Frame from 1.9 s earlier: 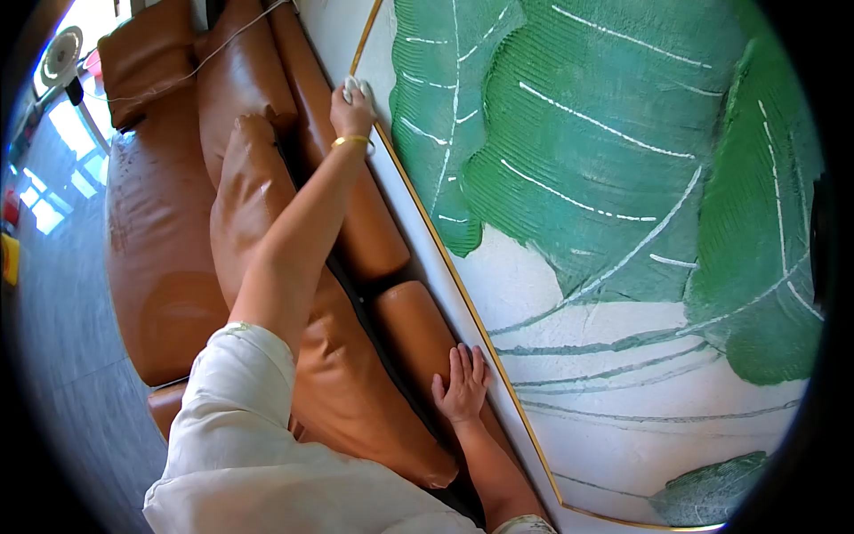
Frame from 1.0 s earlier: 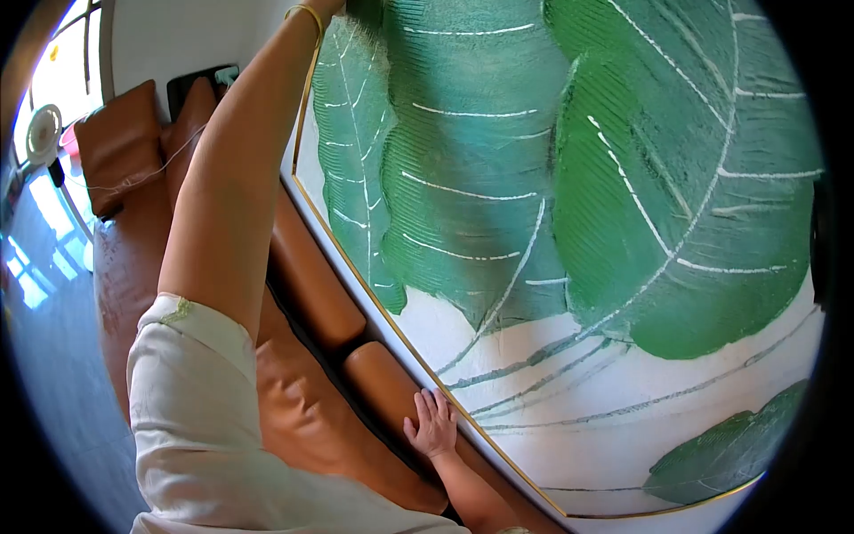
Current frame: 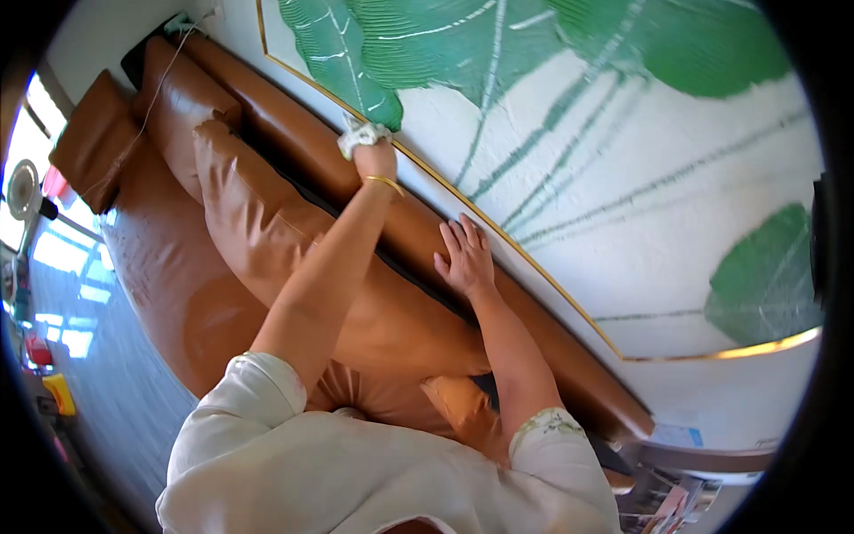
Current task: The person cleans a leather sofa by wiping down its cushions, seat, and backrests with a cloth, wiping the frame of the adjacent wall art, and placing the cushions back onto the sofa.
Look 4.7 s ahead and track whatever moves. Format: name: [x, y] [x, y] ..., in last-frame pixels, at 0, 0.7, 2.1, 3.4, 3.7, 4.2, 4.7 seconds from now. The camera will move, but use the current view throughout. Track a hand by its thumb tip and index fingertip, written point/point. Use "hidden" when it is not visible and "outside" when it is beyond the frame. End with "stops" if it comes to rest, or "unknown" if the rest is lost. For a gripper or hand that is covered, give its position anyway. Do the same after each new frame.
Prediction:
white patterned cloth: [362, 136] [483, 268] [725, 363] [707, 349] [608, 437] [544, 444] [551, 405]
brown leather back cushion: [467, 411] [467, 411] [467, 411] [467, 411] [467, 411] [542, 454] [549, 425]
brown leather back cushion: [314, 267] [314, 267] [314, 267] [314, 267] [314, 267] [314, 267] [341, 291]
left hand: [374, 130]/[378, 126] [476, 277]/[473, 251] unknown
right hand: [438, 253]/[446, 225] [510, 275]/[523, 259] [733, 358]/[745, 344] [713, 350]/[737, 343] [622, 443]/[628, 432] [514, 456]/[528, 451] [520, 426]/[533, 413]

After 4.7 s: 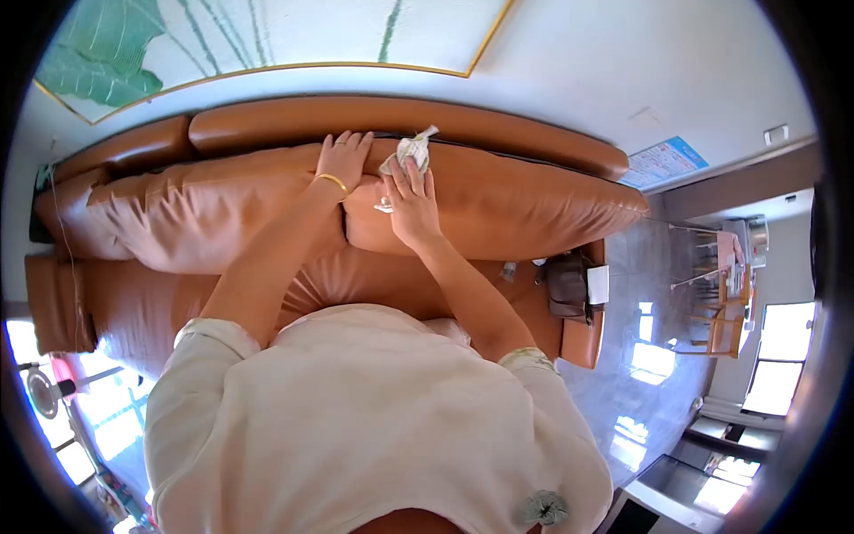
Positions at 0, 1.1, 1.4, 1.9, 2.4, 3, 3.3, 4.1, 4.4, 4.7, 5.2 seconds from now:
white patterned cloth: [408, 158] [593, 182] [589, 174] [564, 183] [572, 211] [592, 214] [628, 220] [513, 166] [557, 182] [459, 156] [514, 170]
brown leather back cushion: [491, 203] [472, 201] stops
left hand: [374, 177]/[366, 132] [386, 196]/[376, 143] [466, 205]/[469, 150] [460, 202]/[457, 151] [461, 203]/[453, 150] [460, 201]/[451, 149] [463, 201]/[454, 149] [452, 188]/[456, 147] [451, 179]/[448, 142] [322, 154]/[325, 147] [332, 150]/[340, 146]
right hand: [396, 198]/[393, 176] [566, 180]/[571, 180] [586, 195]/[583, 189] [560, 204]/[558, 200] [558, 214]/[571, 208] [585, 216]/[590, 212] [620, 218]/[625, 216] [502, 186]/[505, 182] [551, 192]/[551, 188] [448, 172]/[445, 164] [502, 184]/[511, 171]

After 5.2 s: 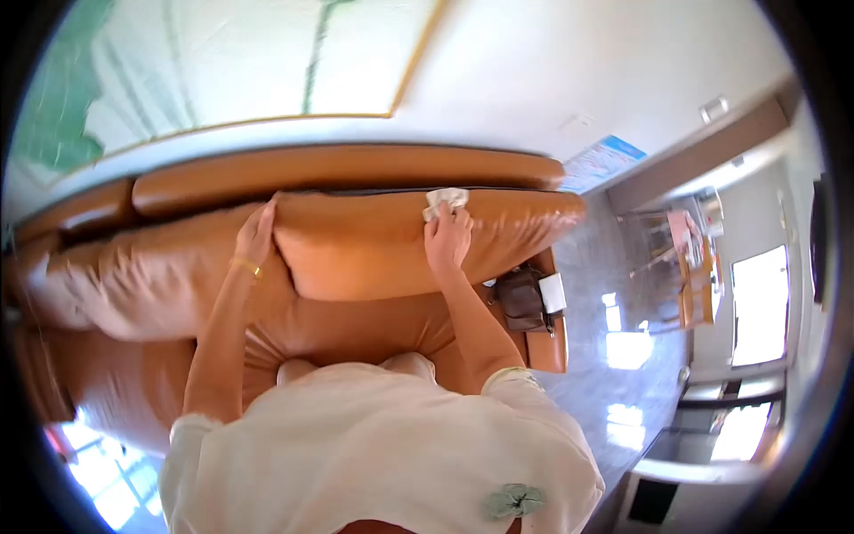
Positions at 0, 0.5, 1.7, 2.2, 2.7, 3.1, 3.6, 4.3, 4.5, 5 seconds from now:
white patterned cloth: [446, 203] [349, 264] [267, 271] [231, 281] [215, 259] [221, 260] [199, 310] [110, 274] [103, 308] [134, 308]
left hand: [267, 208]/[274, 201] [248, 201]/[264, 203] [208, 229]/[187, 214] [209, 224]/[192, 217] [206, 228]/[194, 223] [178, 247]/[168, 231] [218, 322]/[196, 316] [118, 280]/[114, 270] [104, 301]/[102, 300] [140, 310]/[132, 312]
right hand: [436, 219]/[443, 204] [363, 269]/[350, 261] [276, 283]/[267, 275] [246, 296]/[236, 288] [223, 280]/[216, 270] [228, 261]/[224, 252] [216, 305]/[205, 311] [217, 225]/[212, 204] [219, 220]/[215, 199] [222, 227]/[217, 207]

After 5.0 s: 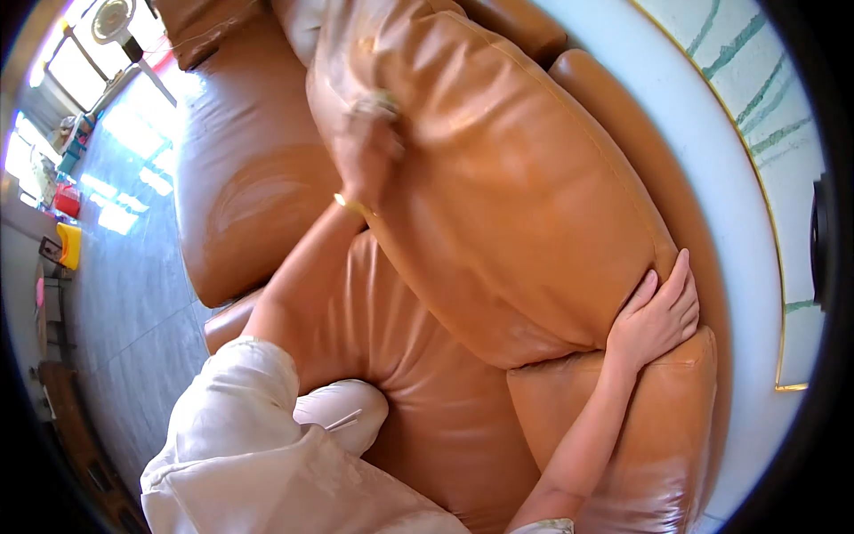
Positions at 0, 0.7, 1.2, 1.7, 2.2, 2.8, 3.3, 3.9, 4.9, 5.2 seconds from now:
white patterned cloth: [378, 109] [525, 433] [612, 510] [653, 446] outside outside outside outside [576, 433] [678, 404]
left hand: [380, 123]/[368, 107] [527, 408]/[539, 409] [567, 456]/[572, 436] [701, 432]/[727, 401] [704, 409]/[720, 390] [703, 390]/[713, 361] [703, 389]/[713, 355] [702, 392]/[711, 360] [697, 411]/[700, 386] [699, 399]/[697, 369]
right hand: [656, 270]/[686, 250] [581, 444]/[643, 409] [604, 512]/[622, 513] [644, 430]/[657, 436] [643, 528]/outside outside outside outside [577, 442]/[586, 432] [671, 418]/[683, 405]

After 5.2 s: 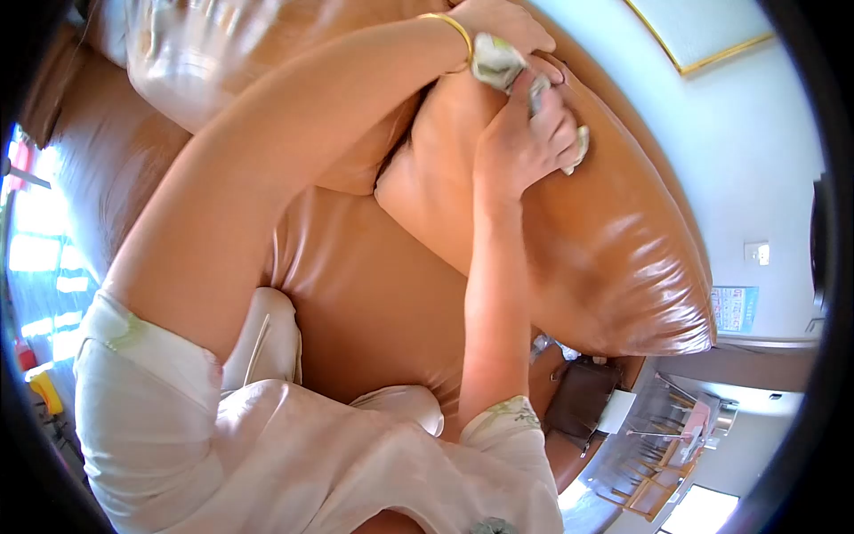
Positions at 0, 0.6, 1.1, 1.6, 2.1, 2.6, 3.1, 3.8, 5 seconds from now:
white patterned cloth: [518, 77] [445, 113] [425, 253] [444, 221] [593, 302] [603, 340] [570, 345] [525, 324] [473, 313]
brown leather back cushion: [567, 214] [567, 214] [567, 214] [567, 214] [567, 214] [567, 214] [567, 214] [552, 228] [587, 205]
left hand: [551, 72]/[528, 54] [557, 69]/[521, 50] [549, 69]/[513, 51] [552, 69]/[525, 49] [548, 67]/[522, 46] [538, 56]/[521, 38] [573, 79]/[583, 32] [607, 203]/[654, 146] unknown
right hand: [526, 98]/[526, 76] [422, 140]/[426, 115] [431, 265]/[433, 257] [437, 217]/[440, 213] [594, 297]/[598, 295] [598, 332]/[606, 335] [577, 344]/[573, 347] [516, 315]/[519, 312] [492, 296]/[491, 286]

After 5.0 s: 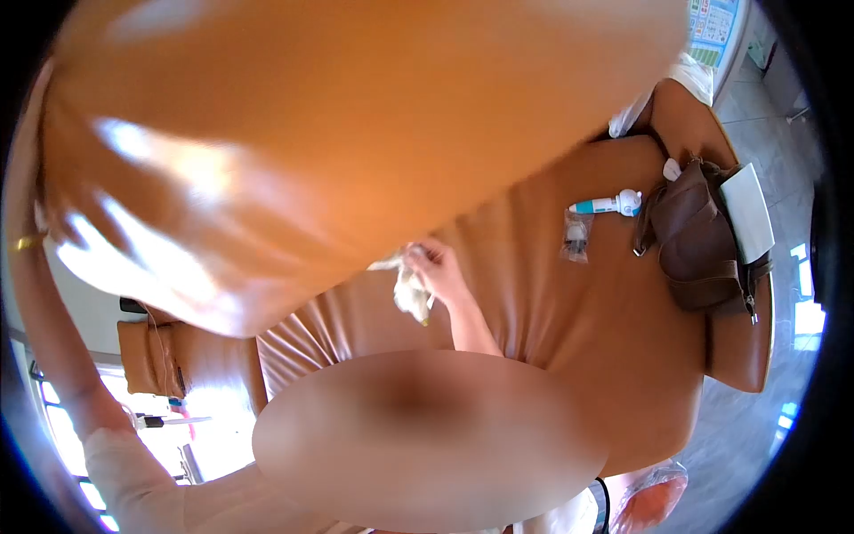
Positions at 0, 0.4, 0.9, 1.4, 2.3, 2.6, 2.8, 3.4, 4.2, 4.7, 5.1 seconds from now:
white patterned cloth: [411, 280] [500, 221] [512, 193] [521, 170] [262, 103] [341, 212] [293, 74] [524, 70] [529, 130] [593, 100] [604, 16]
brown leather back cushion: [320, 133] [187, 217] [300, 235] [244, 269] [251, 263] [257, 260] [257, 261] [247, 260] [300, 250] stops
right hand: [412, 252]/[408, 245] [499, 217]/[515, 204] [377, 262]/[382, 250] [525, 163]/[538, 156] [271, 142]/[256, 136] [356, 212]/[345, 213] [310, 109]/[300, 106] [494, 56]/[504, 45] [514, 111]/[530, 121] [586, 74]/[594, 79] [564, 12]/[587, 7]

